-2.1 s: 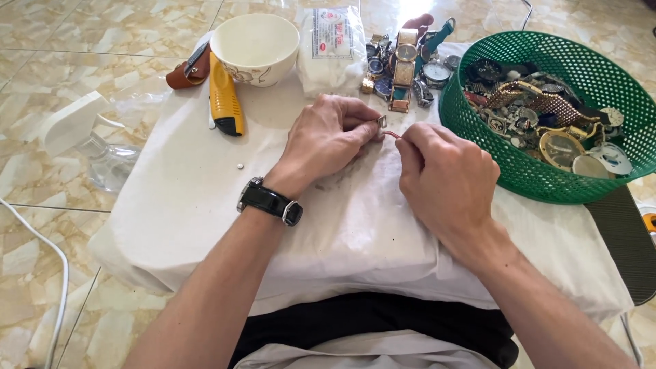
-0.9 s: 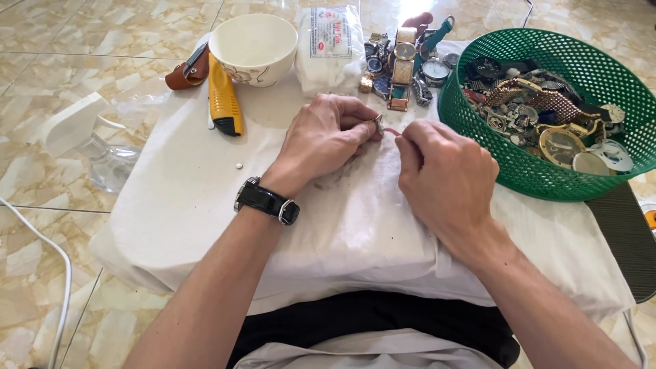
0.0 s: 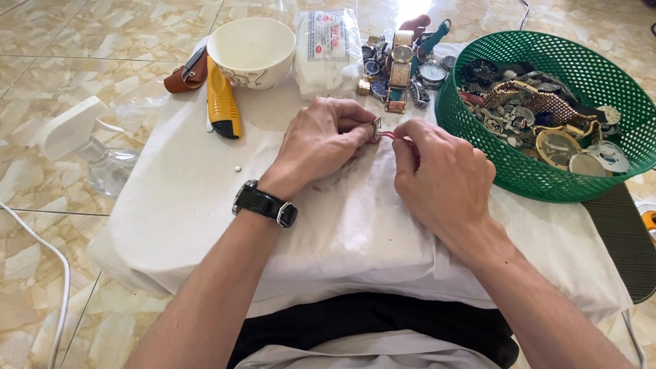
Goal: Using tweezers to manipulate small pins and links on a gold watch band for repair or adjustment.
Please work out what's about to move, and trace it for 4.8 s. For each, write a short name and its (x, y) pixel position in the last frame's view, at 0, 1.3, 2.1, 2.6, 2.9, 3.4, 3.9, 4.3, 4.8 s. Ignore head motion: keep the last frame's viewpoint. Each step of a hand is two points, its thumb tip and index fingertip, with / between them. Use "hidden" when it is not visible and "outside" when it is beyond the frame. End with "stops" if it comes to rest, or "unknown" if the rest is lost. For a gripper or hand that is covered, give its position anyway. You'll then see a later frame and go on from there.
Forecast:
gold metal-band watch: (375, 128) (376, 125) (377, 123) (373, 128) (379, 131) (372, 136) (353, 139) stops
red curved tweezers: (398, 138) (396, 133) (392, 133) (392, 134) (397, 128) (393, 134) (386, 137) (377, 143) (384, 137)
left hand: (368, 129)/(377, 119) (371, 130)/(379, 121) (368, 120)/(382, 119) (372, 131)/(382, 119) (377, 126)/(395, 119) (372, 126)/(364, 117) (354, 153)/(352, 130) (357, 149)/(352, 134) (361, 150)/(351, 136)
right hand: (399, 140)/(399, 137) (399, 136)/(403, 139) (397, 138)/(400, 140) (397, 136)/(399, 137) (403, 133)/(404, 131) (397, 136)/(399, 138) (392, 142)/(395, 143) (385, 148)/(386, 148) (391, 139)/(396, 150)

